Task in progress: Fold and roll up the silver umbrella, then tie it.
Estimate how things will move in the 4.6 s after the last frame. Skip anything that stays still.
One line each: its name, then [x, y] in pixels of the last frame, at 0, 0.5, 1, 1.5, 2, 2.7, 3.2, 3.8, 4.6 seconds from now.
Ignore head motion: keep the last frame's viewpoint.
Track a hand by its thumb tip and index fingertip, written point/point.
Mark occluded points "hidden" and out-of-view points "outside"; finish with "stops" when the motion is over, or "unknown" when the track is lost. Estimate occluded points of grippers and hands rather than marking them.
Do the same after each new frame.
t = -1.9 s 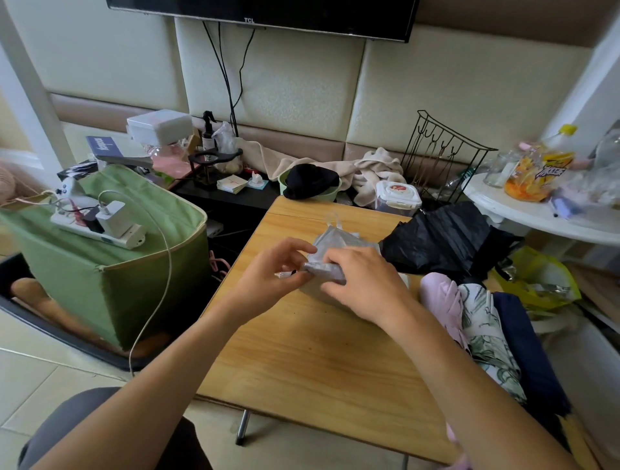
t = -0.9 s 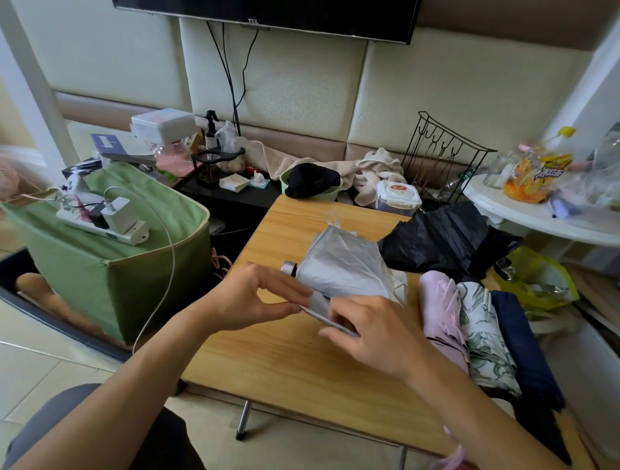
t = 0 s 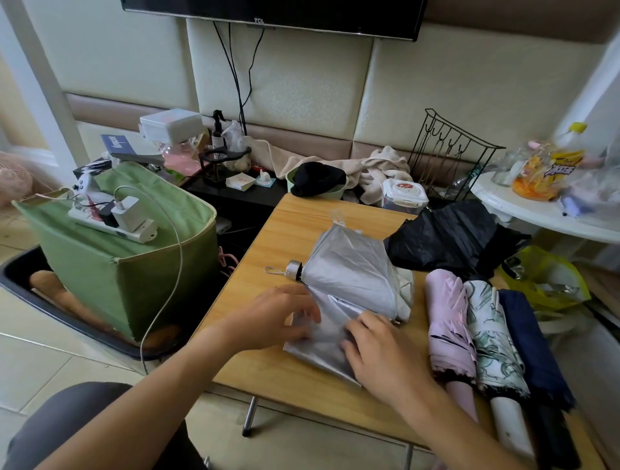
left hand: [309, 330]/[318, 320] [317, 336]/[330, 302] [311, 345]/[324, 299] [304, 352]/[312, 291] [319, 295]/[314, 287] [319, 292]/[323, 301] [303, 286]/[313, 305] [290, 314]/[300, 316] [303, 329]/[304, 332]
right hand: [342, 334]/[345, 335] [348, 318]/[363, 327] [342, 337]/[363, 300] [328, 366]/[331, 313] [362, 277]/[363, 286] [376, 247]/[380, 233] [360, 355]/[354, 316] [300, 356]/[325, 310] [323, 314]/[322, 301]

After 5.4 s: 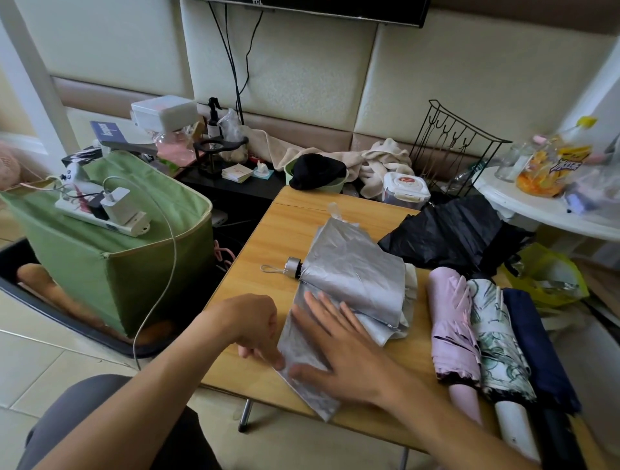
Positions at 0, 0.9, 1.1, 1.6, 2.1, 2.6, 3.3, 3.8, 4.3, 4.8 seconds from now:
silver folding umbrella: [349, 296] [348, 301] [349, 299] [347, 304] [340, 318] [346, 295] [344, 305] [349, 286] [347, 289] [344, 297]
left hand: [282, 366]/[264, 343] [316, 293]/[330, 321] [312, 281]/[329, 319] [304, 270]/[328, 319] [307, 324]/[310, 328] [291, 344]/[287, 351] [276, 369]/[278, 353] [307, 350]/[316, 326] [292, 366]/[316, 326] [278, 361]/[305, 315]
right hand: [290, 366]/[294, 301] [368, 253]/[382, 265] [371, 251]/[380, 249] [373, 261]/[373, 256] [329, 297]/[326, 302] [294, 327]/[306, 322] [286, 415]/[315, 403] [307, 332]/[310, 294] [297, 365]/[310, 293] [290, 400]/[309, 305]

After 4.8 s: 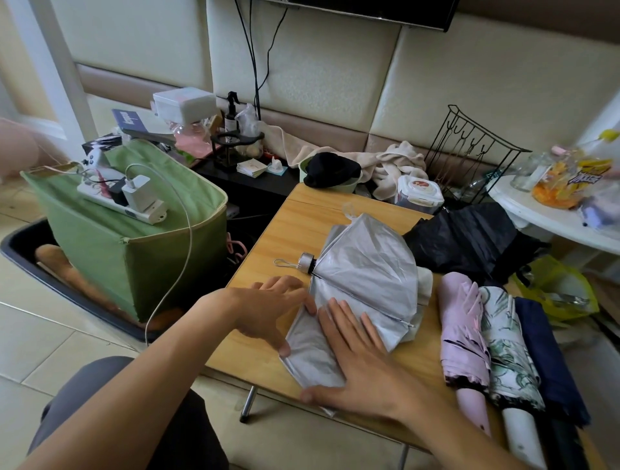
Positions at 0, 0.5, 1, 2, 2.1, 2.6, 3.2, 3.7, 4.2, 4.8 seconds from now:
left hand: [288, 354]/[316, 310] [328, 308]/[331, 312] [324, 291]/[326, 302] [312, 309]/[312, 314] [313, 305]/[315, 315] [307, 312]/[311, 319] [300, 352]/[306, 335] [293, 354]/[281, 344] [289, 357]/[275, 349] [332, 303]/[332, 308]
right hand: [300, 392]/[322, 301] [387, 238]/[401, 220] [388, 243]/[397, 239] [321, 346]/[347, 331] [298, 375]/[325, 337] [303, 374]/[308, 367] [308, 317]/[302, 280] [306, 320]/[308, 276] [297, 327]/[301, 284] [381, 244]/[387, 241]

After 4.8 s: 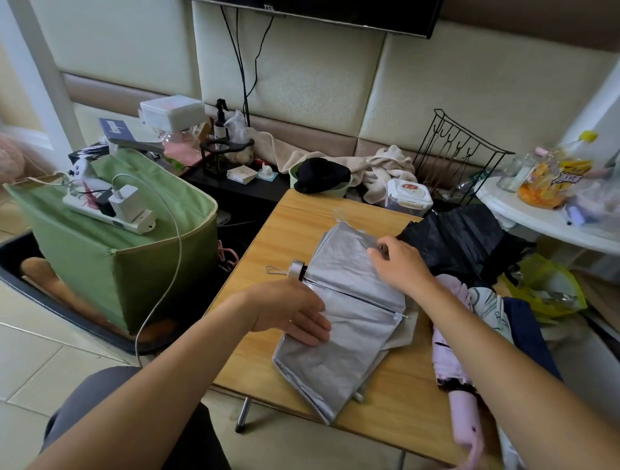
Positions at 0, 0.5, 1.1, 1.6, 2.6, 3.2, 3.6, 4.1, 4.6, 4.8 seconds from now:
silver folding umbrella: [347, 310] [343, 310] [343, 316] [346, 296] [338, 318] [344, 306] [342, 299] [345, 300] [348, 303] [343, 299]
left hand: [323, 309]/[323, 314] [319, 283]/[315, 285] [322, 273]/[315, 241] [302, 312]/[313, 318] [321, 286]/[319, 292] [305, 327]/[305, 333] [306, 354]/[321, 315] [282, 363]/[305, 292] [308, 326]/[320, 307] [298, 337]/[310, 330]
right hand: [371, 248]/[377, 245] [365, 256]/[364, 237] [401, 231]/[413, 259] [308, 328]/[327, 334] [353, 300]/[361, 309] [329, 358]/[344, 357] [316, 336]/[324, 312] [298, 369]/[316, 302] [287, 370]/[311, 302] [321, 316]/[320, 318]

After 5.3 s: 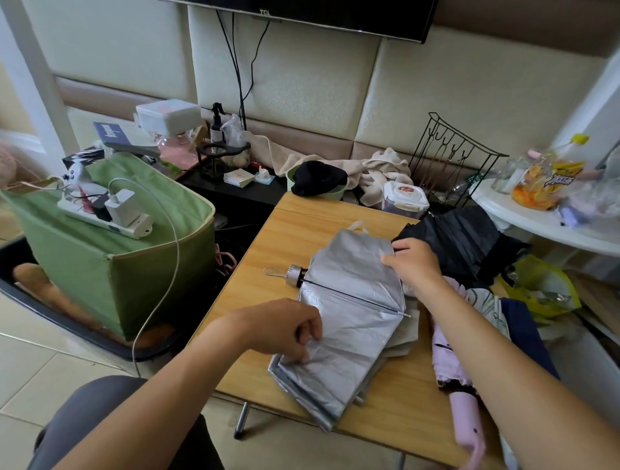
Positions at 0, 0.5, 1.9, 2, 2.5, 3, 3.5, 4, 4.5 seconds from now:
silver folding umbrella: [349, 312] [346, 314] [338, 314] [334, 312] [342, 305] [345, 309] [340, 316] [347, 304] [355, 307]
left hand: [306, 354]/[319, 336] [318, 268]/[315, 262] [318, 292]/[327, 298] [318, 280]/[326, 303] [308, 293]/[321, 300] [322, 287]/[329, 292] [315, 318]/[322, 316] [295, 342]/[285, 334] [314, 324]/[316, 320]
right hand: [382, 257]/[391, 249] [366, 260]/[376, 267] [331, 336]/[338, 305] [343, 327]/[343, 314] [328, 355]/[336, 359] [315, 368]/[320, 375] [324, 320]/[312, 287] [305, 342]/[298, 299] [304, 356]/[295, 316]

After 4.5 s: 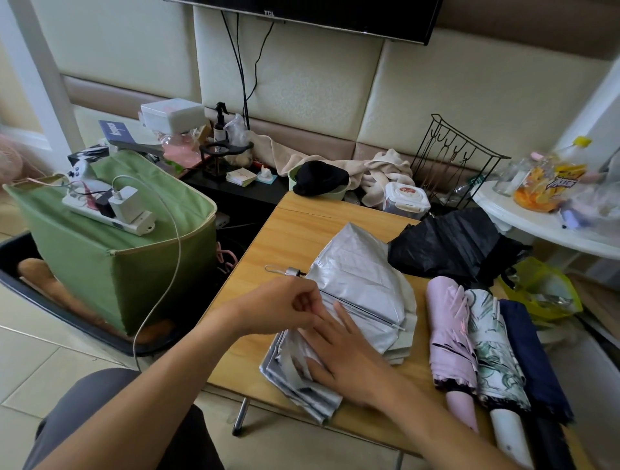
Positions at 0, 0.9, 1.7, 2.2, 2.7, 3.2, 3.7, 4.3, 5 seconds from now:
silver folding umbrella: [354, 305] [346, 322] [342, 327] [334, 339] [335, 335] [336, 333] [339, 330] [340, 324] [335, 331]
left hand: [312, 322]/[314, 317] [313, 344]/[317, 341] [322, 293]/[315, 316] [320, 304]/[318, 313] [307, 280]/[302, 279] [306, 274]/[329, 268] [311, 275]/[325, 268] [308, 281]/[306, 278] [302, 287]/[318, 298]
right hand: [302, 354]/[294, 313] [360, 257]/[389, 243] [339, 386]/[334, 373] [306, 317]/[336, 287] [355, 267]/[339, 246] [346, 259]/[354, 266] [349, 248]/[358, 254] [362, 226]/[354, 227] [296, 365]/[288, 367]

